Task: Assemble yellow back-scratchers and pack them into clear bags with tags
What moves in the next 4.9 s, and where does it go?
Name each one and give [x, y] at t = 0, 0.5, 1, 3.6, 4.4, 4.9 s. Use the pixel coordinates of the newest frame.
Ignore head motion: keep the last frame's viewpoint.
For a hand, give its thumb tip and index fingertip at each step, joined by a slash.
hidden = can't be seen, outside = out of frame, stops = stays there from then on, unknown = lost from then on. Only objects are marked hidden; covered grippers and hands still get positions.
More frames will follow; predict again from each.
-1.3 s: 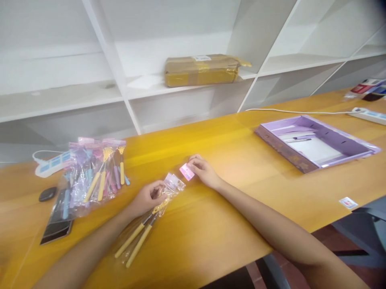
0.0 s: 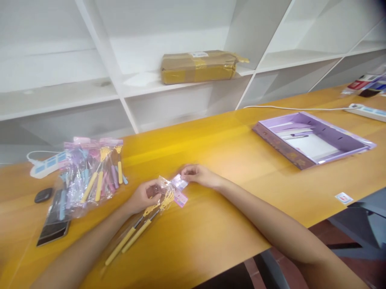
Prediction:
yellow back-scratcher with metal shaft: [157, 211] [156, 205] [159, 197] [150, 172] [154, 171] [156, 171]
yellow back-scratcher with metal shaft: [142, 219] [139, 213] [134, 218] [137, 176] [141, 178] [141, 180]
yellow handle grip: [136, 236] [139, 228] [146, 224] [154, 197] [155, 199] [154, 200]
yellow handle grip: [121, 246] [123, 241] [133, 243] [142, 203] [142, 206] [141, 209]
pink paper tag: [179, 181] [182, 190] stops
clear plastic bag: [149, 221] [146, 217] [149, 207] hidden [223, 129] [230, 125]
clear plastic bag: [134, 228] [132, 225] [138, 221] hidden [239, 148] [260, 150]
left hand: [163, 196]/[164, 193] [159, 185]/[160, 178] [148, 179]/[164, 180] [155, 177]/[157, 184] [158, 180]/[158, 186] [159, 181]/[160, 186]
right hand: [180, 178]/[183, 179] [177, 184]/[174, 179] [161, 167]/[162, 172] unknown

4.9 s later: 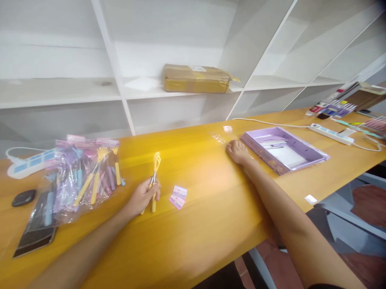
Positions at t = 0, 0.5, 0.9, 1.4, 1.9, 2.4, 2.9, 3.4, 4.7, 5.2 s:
yellow back-scratcher with metal shaft: [156, 173] [156, 173] [155, 174] [165, 171] [169, 167] [170, 182] [170, 181] [167, 183] [176, 248] [200, 174]
yellow back-scratcher with metal shaft: [152, 179] [153, 180] [151, 180] [154, 173] [155, 170] [162, 169] stops
yellow handle grip: [154, 202] [154, 203] [153, 202] [161, 195] [158, 183] [154, 189] [151, 187] [148, 187] [142, 201] [146, 185]
yellow handle grip: [144, 210] [143, 210] [143, 210] [148, 203] [153, 196] [158, 190] stops
left hand: [160, 182]/[159, 188] [160, 183]/[159, 189] [157, 181]/[158, 189] [155, 179]/[155, 182] [157, 188]/[158, 184] [156, 191]/[152, 197] [148, 185]/[151, 192] [148, 186]/[146, 195] [146, 186]/[141, 198] [145, 183]/[140, 190]
right hand: [228, 147]/[230, 142] [227, 140]/[231, 141] [191, 145]/[190, 147] [160, 168]/[165, 175] [163, 161]/[162, 174] [153, 181]/[158, 197] [155, 177]/[167, 198] [155, 186]/[159, 185] [157, 261]/[186, 250] [186, 175]/[189, 184]

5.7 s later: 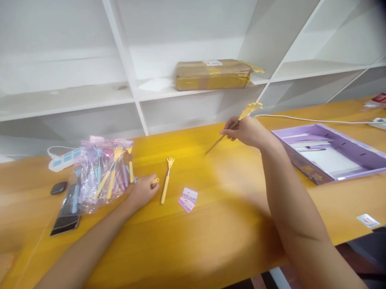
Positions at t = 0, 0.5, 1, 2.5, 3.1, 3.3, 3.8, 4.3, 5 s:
yellow back-scratcher with metal shaft: [232, 128] [221, 154] stops
yellow back-scratcher with metal shaft: [169, 171] [169, 171] [169, 171] [161, 166] [155, 165] [160, 161] [172, 197] [171, 217] [257, 146]
yellow handle grip: [156, 181] [157, 182] [157, 181] [188, 155] [180, 156] [162, 157] stops
yellow handle grip: [165, 189] [165, 189] [165, 189] [151, 173] [151, 173] [154, 171] [158, 191] [158, 196] [157, 173]
left hand: [155, 183]/[151, 188] [156, 183]/[151, 187] [156, 183]/[151, 187] [160, 182]/[160, 172] [148, 177]/[149, 177] [152, 176]/[153, 171] [160, 188]/[156, 194] [158, 184]/[151, 195] [153, 179]/[156, 171]
right hand: [222, 133]/[227, 135] [218, 141]/[229, 145] [219, 161]/[228, 161] [183, 151]/[185, 152] [183, 155]/[181, 150] [171, 166]/[170, 163] [158, 209]/[173, 199] [166, 222]/[173, 223] [236, 154]/[227, 155]

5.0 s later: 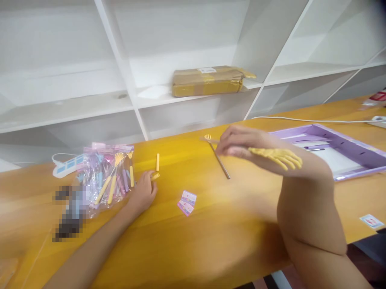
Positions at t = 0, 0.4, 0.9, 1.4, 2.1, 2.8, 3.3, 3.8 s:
yellow back-scratcher with metal shaft: [244, 149] [234, 122] [226, 149] stops
yellow back-scratcher with metal shaft: [130, 161] [130, 161] [130, 161] [130, 161] [130, 161] [130, 161] [146, 165] [158, 186]
yellow handle grip: [158, 162] [158, 162] [158, 162] [158, 162] [157, 162] [172, 160] [181, 159] [181, 159]
yellow handle grip: [155, 177] [152, 171] [159, 180] [189, 158] stops
yellow handle grip: [131, 177] [131, 177] [131, 177] [131, 177] [131, 177] [131, 177] [138, 185] [156, 230]
pink paper tag: [189, 197] [189, 197] [189, 197] [189, 197] [189, 197] [174, 187] stops
clear plastic bag: hidden hidden hidden hidden [132, 170] [132, 170] [142, 174] [153, 207]
left hand: [153, 183]/[156, 174] [150, 180]/[154, 168] [158, 184]/[160, 175] [157, 185]/[160, 173] [160, 186]/[162, 173] [172, 206]/[181, 196] [165, 208]/[166, 214] [152, 178]/[161, 186]
right hand: [227, 156]/[221, 158] [233, 130]/[231, 130] [226, 150]/[230, 153] [190, 174]/[184, 163] [158, 162]/[163, 159] [156, 161]/[157, 158] [142, 171]/[142, 171] [150, 200]/[151, 201]

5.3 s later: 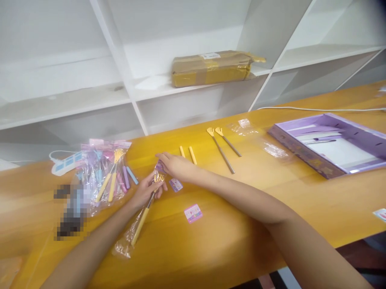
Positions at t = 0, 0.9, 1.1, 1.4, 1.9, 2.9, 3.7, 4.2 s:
yellow back-scratcher with metal shaft: [153, 195] [149, 192] [150, 192] [163, 180] [162, 174] [165, 173] [166, 180] [168, 179]
yellow handle grip: [140, 226] [138, 224] [139, 225] [154, 200] [155, 194] [156, 193] hidden hidden
pink paper tag: [160, 167] [176, 154] [178, 191] stops
clear plastic bag: [140, 215] [141, 208] [143, 207] [168, 159] [169, 155] [244, 129] stops
left hand: [164, 180]/[163, 180] [157, 177]/[159, 175] [159, 178]/[162, 176] [159, 185]/[167, 187] [162, 188]/[167, 191] [163, 185]/[167, 187] [157, 184]/[160, 183] [160, 186]/[158, 192]
right hand: [161, 165]/[158, 158] [174, 151]/[178, 154] [166, 169]/[171, 169] [168, 140]/[169, 145] [177, 131]/[177, 134] [266, 108]/[270, 105] [154, 184]/[157, 194] [159, 184]/[173, 190]

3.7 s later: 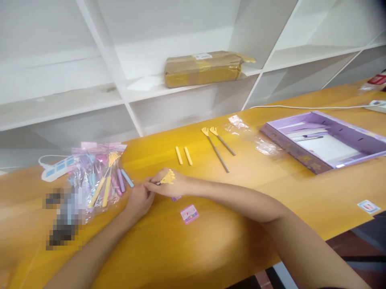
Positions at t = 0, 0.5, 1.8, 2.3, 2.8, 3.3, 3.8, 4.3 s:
yellow back-scratcher with metal shaft: [161, 182] [162, 182] [166, 185] [230, 135] [296, 84] [220, 143] [215, 144] [215, 144]
yellow handle grip: hidden hidden [158, 190] [150, 185] [156, 187] [152, 183] [154, 182] [168, 164]
left hand: [153, 186]/[156, 185] [156, 188]/[154, 195] [160, 190]/[160, 195] [154, 190]/[155, 193] [156, 189]/[160, 191] [155, 185]/[158, 186] [149, 176]/[155, 180] [153, 177]/[159, 181]
right hand: [148, 186]/[152, 197] [154, 187]/[168, 192] [151, 195]/[177, 187] unknown

